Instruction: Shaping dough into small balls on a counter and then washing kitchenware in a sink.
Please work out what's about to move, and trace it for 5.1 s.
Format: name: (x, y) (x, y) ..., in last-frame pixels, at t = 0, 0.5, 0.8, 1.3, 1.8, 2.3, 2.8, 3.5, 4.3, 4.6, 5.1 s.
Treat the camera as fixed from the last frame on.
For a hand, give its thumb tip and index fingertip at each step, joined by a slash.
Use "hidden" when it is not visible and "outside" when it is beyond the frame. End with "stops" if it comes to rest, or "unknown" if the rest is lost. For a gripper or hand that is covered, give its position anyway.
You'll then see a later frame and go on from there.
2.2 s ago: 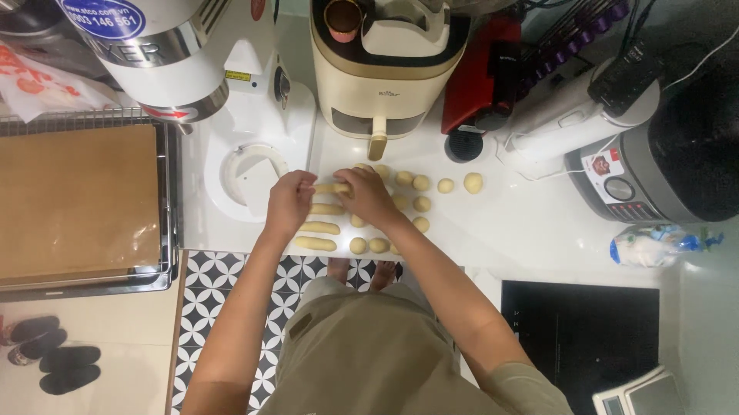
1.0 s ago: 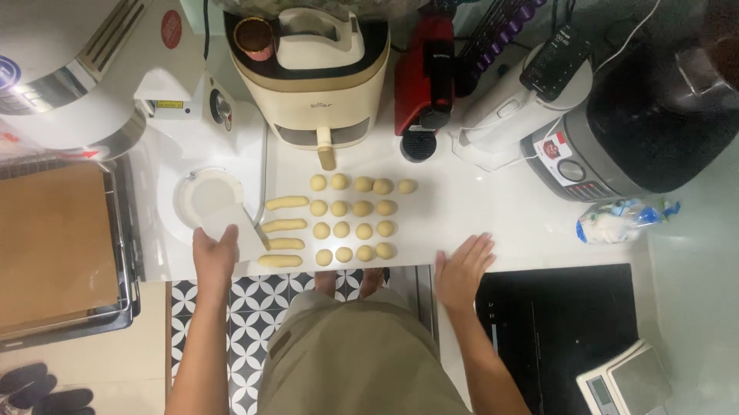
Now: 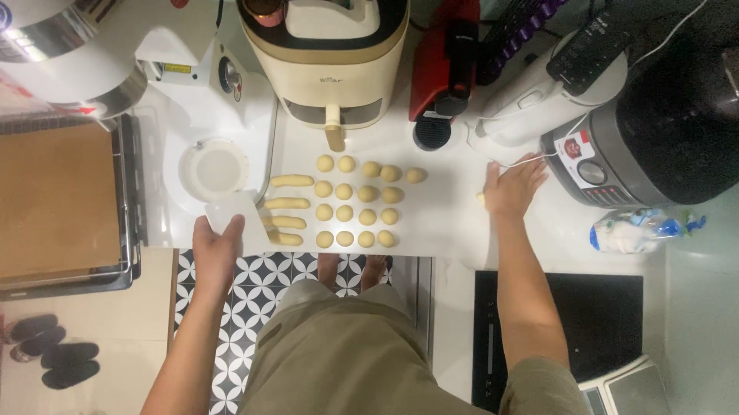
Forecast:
piece of dough: (480, 198) (461, 236) (463, 238) (299, 181) (297, 155) stops
white dough scraper: (238, 221) (212, 196) (206, 191) (197, 190) stops
lined baking tray with wire rack: (58, 202) (58, 202) (58, 202) (58, 202) (58, 202) (58, 202) (58, 202) (71, 191) outside outside outside
left hand: (238, 215)/(225, 216) (203, 196)/(183, 203) (197, 205)/(173, 200) (287, 190)/(279, 172) (280, 160)/(278, 158) (64, 251)/(55, 249) (2, 304)/outside outside outside outside outside
right hand: (492, 166)/(531, 157) (457, 259)/(479, 231) (464, 249)/(470, 241) (313, 189)/(311, 164) (311, 170)/(307, 152) (388, 203)/(386, 202) (210, 283)/(200, 285) (113, 248)/(130, 241) outside/(15, 287) outside (60, 240)/(129, 217)

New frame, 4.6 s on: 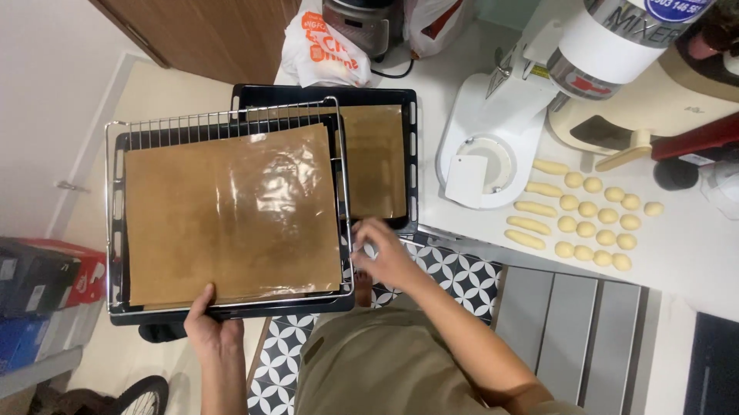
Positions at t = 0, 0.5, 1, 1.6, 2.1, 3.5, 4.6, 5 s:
lined baking tray with wire rack: (231, 214) (179, 277) (193, 246) (302, 177) (318, 162) hidden hidden hidden
black baking tray with brown liner: (364, 159) (320, 168) (406, 227) (580, 329) (651, 376) outside (681, 322) (681, 322)
left hand: (213, 286)/(203, 284) (173, 355)/(165, 354) (177, 329)/(171, 323) (278, 228)/(273, 218) (303, 214)/(300, 209) (718, 360)/(735, 341) outside outside
right hand: (350, 256)/(359, 251) (389, 196)/(416, 190) (470, 286)/(476, 277) outside outside outside outside outside

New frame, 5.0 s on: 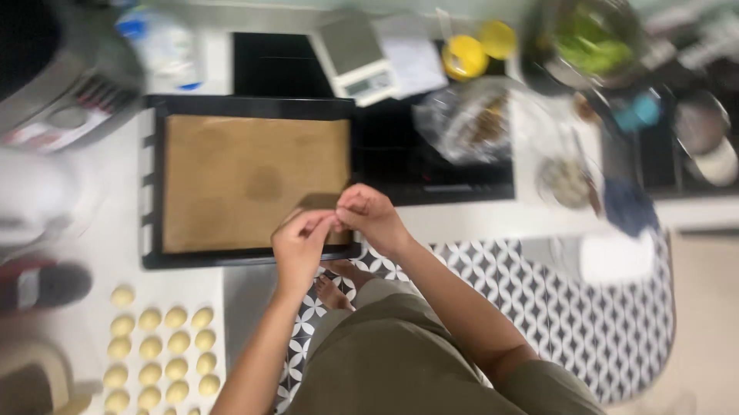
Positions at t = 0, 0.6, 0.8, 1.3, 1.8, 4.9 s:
white bin lid: (615, 258) (615, 258) (615, 258) (604, 258) (615, 277) (625, 245)
left hand: (335, 216)/(336, 211) (617, 244)/(630, 245) (700, 255)/(706, 253) (656, 262)/(654, 259) (670, 250)/(673, 241) unknown
right hand: (336, 212)/(339, 202) (598, 246)/(593, 236) (686, 255)/(676, 254) (658, 252)/(677, 233) (670, 276)/(693, 261) unknown

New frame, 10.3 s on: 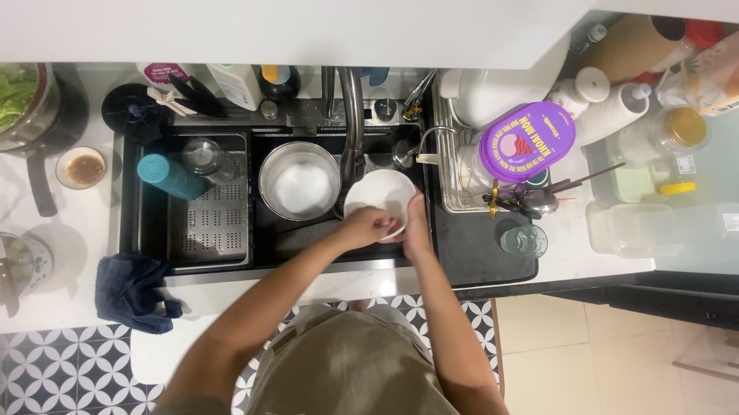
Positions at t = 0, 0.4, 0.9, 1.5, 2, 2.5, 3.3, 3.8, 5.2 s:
white bowl: (380, 204) (382, 213) (379, 221) (382, 207) (368, 219) (370, 201) (370, 215) (387, 216) (384, 215)
pink sponge: (389, 224) (380, 233) (358, 212) hidden hidden hidden (359, 236) (313, 190) (313, 190)
left hand: (386, 222)/(382, 220) (377, 237)/(381, 230) (357, 222)/(365, 209) (358, 203)/(352, 186) (360, 195)/(373, 188) (341, 213)/(331, 208) (359, 234)/(364, 233) (318, 155)/(299, 131) (354, 181)/(348, 153)
right hand: (417, 190)/(407, 182) (416, 189)/(405, 187) (400, 220)/(401, 201) (399, 205)/(407, 197) (389, 207)/(390, 196) (382, 213)/(400, 201) (399, 193)/(397, 192) (419, 202)/(418, 204) (413, 203)/(411, 201)

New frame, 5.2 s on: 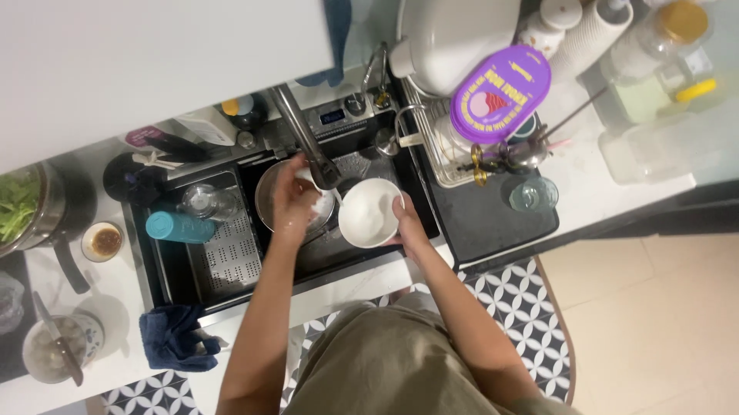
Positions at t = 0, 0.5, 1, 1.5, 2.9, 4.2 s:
white bowl: (371, 212) (361, 194) (374, 205) (368, 207) (373, 198) (368, 210)
left hand: (328, 189)/(315, 163) (356, 187)/(334, 165) (365, 207)/(354, 190) (346, 185)/(340, 194) (369, 216)/(365, 223) (358, 186)/(363, 181)
right hand: (397, 192)/(399, 189) (379, 188)/(386, 177) (361, 198)/(362, 204) (369, 202)/(352, 222) (397, 201)/(388, 180) (390, 186)/(379, 186)

